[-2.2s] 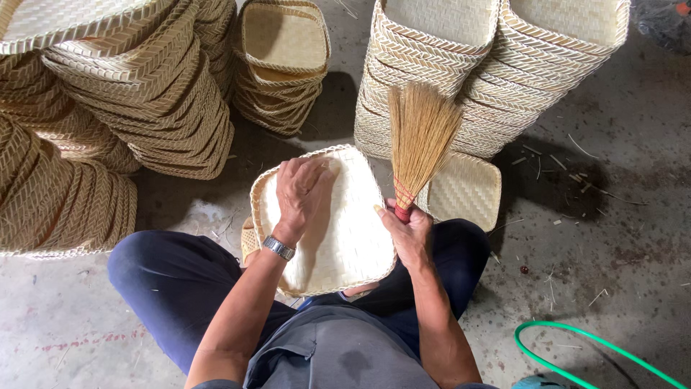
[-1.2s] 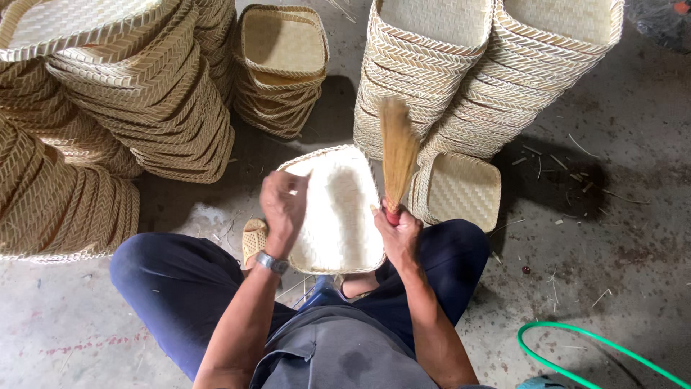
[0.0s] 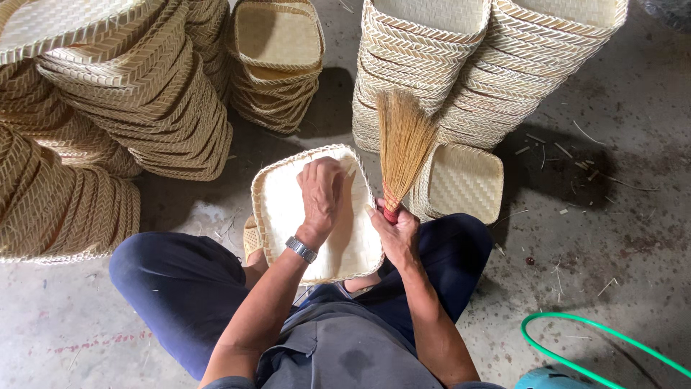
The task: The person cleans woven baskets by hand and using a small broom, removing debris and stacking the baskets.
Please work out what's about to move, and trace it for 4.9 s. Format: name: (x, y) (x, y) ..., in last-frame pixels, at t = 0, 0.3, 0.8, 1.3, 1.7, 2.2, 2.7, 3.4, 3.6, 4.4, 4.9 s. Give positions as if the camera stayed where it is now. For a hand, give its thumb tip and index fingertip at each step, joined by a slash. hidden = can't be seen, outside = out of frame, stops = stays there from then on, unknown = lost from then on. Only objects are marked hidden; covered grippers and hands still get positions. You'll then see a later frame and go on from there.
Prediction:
small straw broom with red handle: (402, 160) (400, 160) (400, 160) (393, 162) (392, 164) (378, 166) (346, 174) (349, 172) (350, 172) (352, 170) (341, 170)
square woven basket tray: (318, 216) (319, 218) (321, 220) (320, 222) (321, 225) (313, 232) stops
left hand: (341, 174)/(339, 166) (344, 173)/(337, 144) (338, 173)/(335, 143) (334, 180)/(343, 153) (335, 181)/(342, 152) (337, 186)/(341, 177) (326, 181)/(320, 169) (329, 178)/(320, 167) (328, 178)/(320, 166) (330, 179)/(321, 166) (327, 179)/(307, 155)
right hand: (370, 211)/(375, 203) (369, 212)/(371, 205) (370, 211)/(372, 206) (367, 214)/(373, 208) (368, 214)/(374, 207) (363, 217)/(366, 213) (355, 219)/(359, 217) (355, 217)/(362, 223) (356, 218)/(363, 224) (356, 217)/(362, 223) (353, 221)/(357, 219)

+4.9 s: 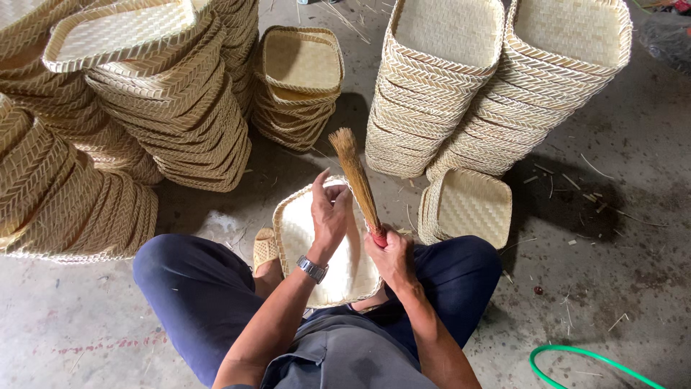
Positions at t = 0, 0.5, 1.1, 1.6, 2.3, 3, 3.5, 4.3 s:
small straw broom with red handle: (360, 186) (365, 187) (349, 195) (378, 181) (390, 181) (361, 191) (375, 185) (434, 177)
square woven basket tray: (328, 242) (327, 246) (328, 250) (346, 229) (342, 232) (340, 243) (328, 245) (343, 221)
left hand: (345, 193)/(327, 171) (345, 197)/(338, 171) (335, 201)/(335, 188) (325, 188)/(324, 192) (359, 183)/(359, 176) (360, 194)/(353, 185) (355, 204)/(353, 208) (283, 187)/(252, 169)
right hand: (370, 235)/(373, 233) (370, 235)/(374, 238) (369, 237)/(376, 242) (383, 227)/(388, 227) (384, 228)/(390, 232) (376, 232)/(380, 236) (379, 235)/(383, 240) (399, 223)/(404, 215)

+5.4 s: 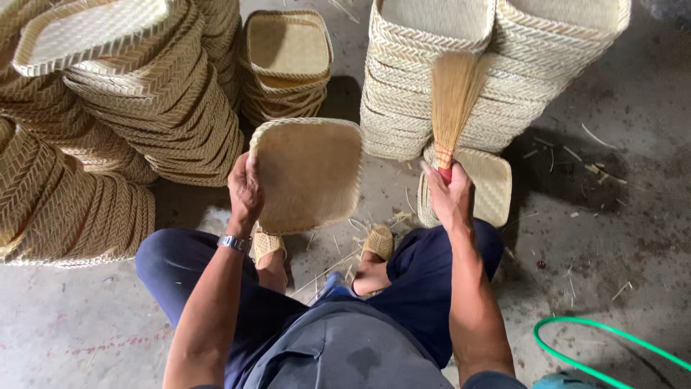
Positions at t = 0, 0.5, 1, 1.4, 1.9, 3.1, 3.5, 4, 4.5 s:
small straw broom with red handle: (451, 119) (391, 138) (349, 167) (406, 172) (371, 175) (458, 90) (430, 105) outside (434, 6)
square woven basket tray: (307, 175) (324, 207) (340, 186) (323, 174) (326, 168) (334, 140) (308, 160) (292, 164) (284, 98)
left hand: (252, 156)/(260, 154) (280, 152)/(263, 136) (340, 186)/(342, 183) (293, 192)/(298, 174) (290, 184)/(293, 168) (313, 209)/(274, 187) (263, 205)/(275, 205) (255, 202)/(264, 206) (242, 164)/(251, 151)
right hand: (425, 171)/(431, 177) (379, 191)/(386, 190) (358, 213)/(368, 202) (411, 186)/(412, 175) (387, 198)/(383, 193) (399, 149)/(404, 152) (404, 160)/(405, 162) (458, 41)/outside (375, 122)/(371, 113)

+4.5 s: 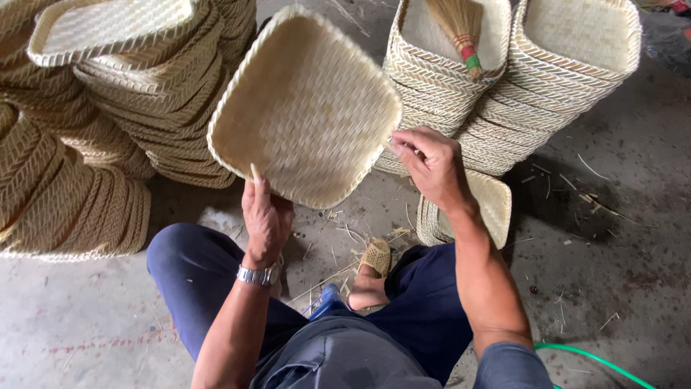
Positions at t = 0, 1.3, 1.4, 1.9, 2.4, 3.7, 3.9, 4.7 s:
square woven basket tray: (306, 108) (347, 102) (343, 102) (341, 108) (342, 105) (378, 116) (403, 122) (368, 167)
left hand: (257, 171)/(267, 159) (269, 163)/(286, 150) (267, 163)/(285, 151) (268, 162)/(284, 152) (270, 159)/(287, 150) (309, 171)/(323, 167) (347, 201)/(356, 188) (321, 183)/(308, 162)
right hand: (397, 142)/(394, 132) (343, 203)/(346, 203) (343, 203)/(348, 204) (349, 202)/(340, 202) (341, 203)/(346, 205) (394, 207)/(393, 206) (416, 211)/(413, 210) (395, 243)/(364, 244)

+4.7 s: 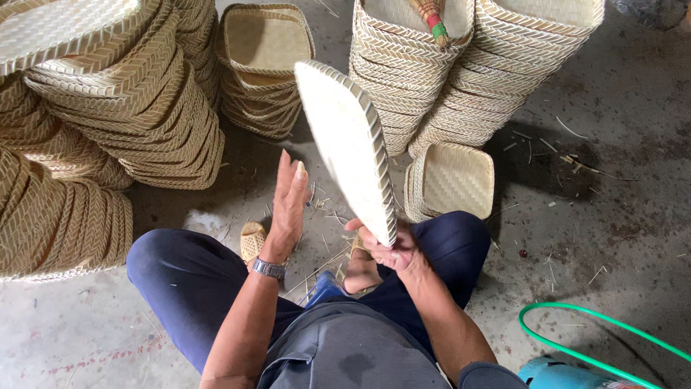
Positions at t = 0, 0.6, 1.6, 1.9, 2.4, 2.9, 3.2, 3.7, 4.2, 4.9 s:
small straw broom with red handle: (429, 9) (429, 9) (429, 9) (429, 9) (429, 9) outside outside (316, 137) (308, 163) (317, 169)
square woven basket tray: (345, 149) (449, 145) (470, 183) (466, 183) (459, 188) stops
square woven basket tray: (267, 40) (267, 40) (267, 40) (267, 40) (267, 40) (267, 40) (267, 40) (267, 40) (273, 53) (276, 65)
left hand: (300, 169)/(286, 150) (330, 190)/(325, 174) (310, 238)/(307, 235) (313, 239)/(309, 236) (324, 236)/(318, 231) (332, 232)/(324, 223) (321, 203)/(315, 200) (238, 78)/(245, 98) (240, 81)/(246, 84) (261, 96)/(255, 95)
right hand: (380, 223)/(350, 227) (458, 217)/(431, 220) (453, 197)/(452, 195) (451, 194)/(446, 195) (465, 150)/(474, 149) (423, 36)/(430, 28) (439, 24)/(450, 9) (346, 176)/(348, 175) (340, 194)/(345, 189) (346, 196)/(350, 195)

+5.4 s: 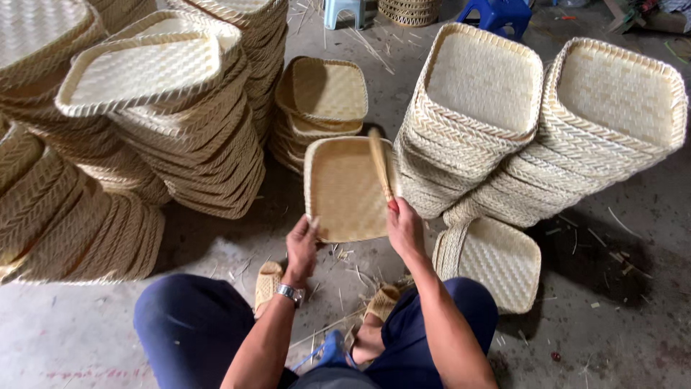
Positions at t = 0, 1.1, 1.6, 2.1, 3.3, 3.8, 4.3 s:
small straw broom with red handle: (381, 173) (319, 251) (319, 254) (433, 171) (408, 238) (370, 232) (391, 185)
square woven basket tray: (351, 189) (332, 191) (325, 197) (338, 235) (313, 250) (303, 238) (298, 224)
left hand: (317, 222)/(320, 213) (292, 238)/(293, 222) (292, 240)/(290, 221) (266, 243)/(274, 227) (281, 265)/(290, 239) (276, 258)/(281, 230) (258, 243)/(264, 217)
right hand: (382, 206)/(386, 200) (357, 279)/(354, 283) (352, 286)/(344, 278) (418, 237)/(427, 230) (422, 257)/(419, 254) (395, 264)/(391, 259) (432, 239)/(426, 229)

